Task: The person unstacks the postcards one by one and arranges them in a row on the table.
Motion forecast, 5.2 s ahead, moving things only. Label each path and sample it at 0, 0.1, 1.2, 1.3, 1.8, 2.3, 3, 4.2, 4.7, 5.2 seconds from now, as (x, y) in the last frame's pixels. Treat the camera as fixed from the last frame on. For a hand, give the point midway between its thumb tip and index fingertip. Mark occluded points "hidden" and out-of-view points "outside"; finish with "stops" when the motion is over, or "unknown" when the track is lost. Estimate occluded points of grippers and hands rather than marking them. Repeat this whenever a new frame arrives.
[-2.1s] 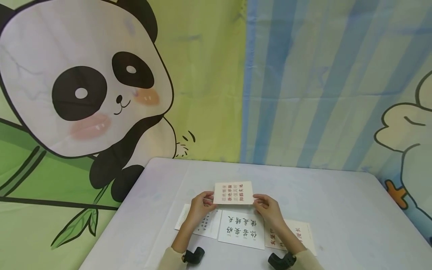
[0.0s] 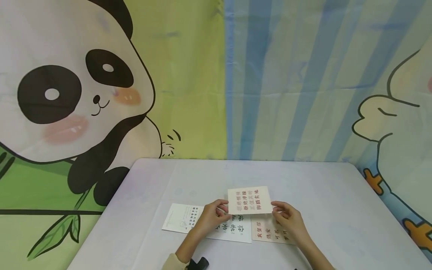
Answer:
cream postcard with red Chinese characters: (250, 200) (251, 201) (272, 210) (274, 211) (285, 219) (294, 224) (310, 229) (324, 231) stops
left hand: (228, 211) (230, 211) (249, 221) (251, 222) (261, 229) (269, 233) (286, 240) (302, 240) stops
right hand: (271, 209) (273, 210) (294, 217) (297, 218) (309, 227) (318, 232) (336, 235) (352, 240) (352, 241) (351, 243)

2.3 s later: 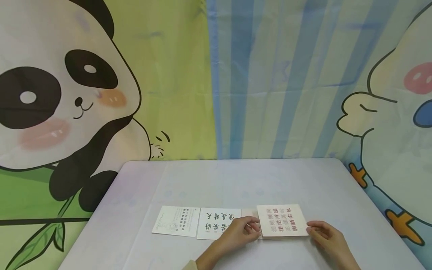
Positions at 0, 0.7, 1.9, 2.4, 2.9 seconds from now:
cream postcard with red Chinese characters: (283, 221) (299, 225) (312, 226) stops
left hand: (259, 230) (276, 237) (291, 235) stops
right hand: (307, 227) (324, 229) (339, 233) (339, 234) (338, 236)

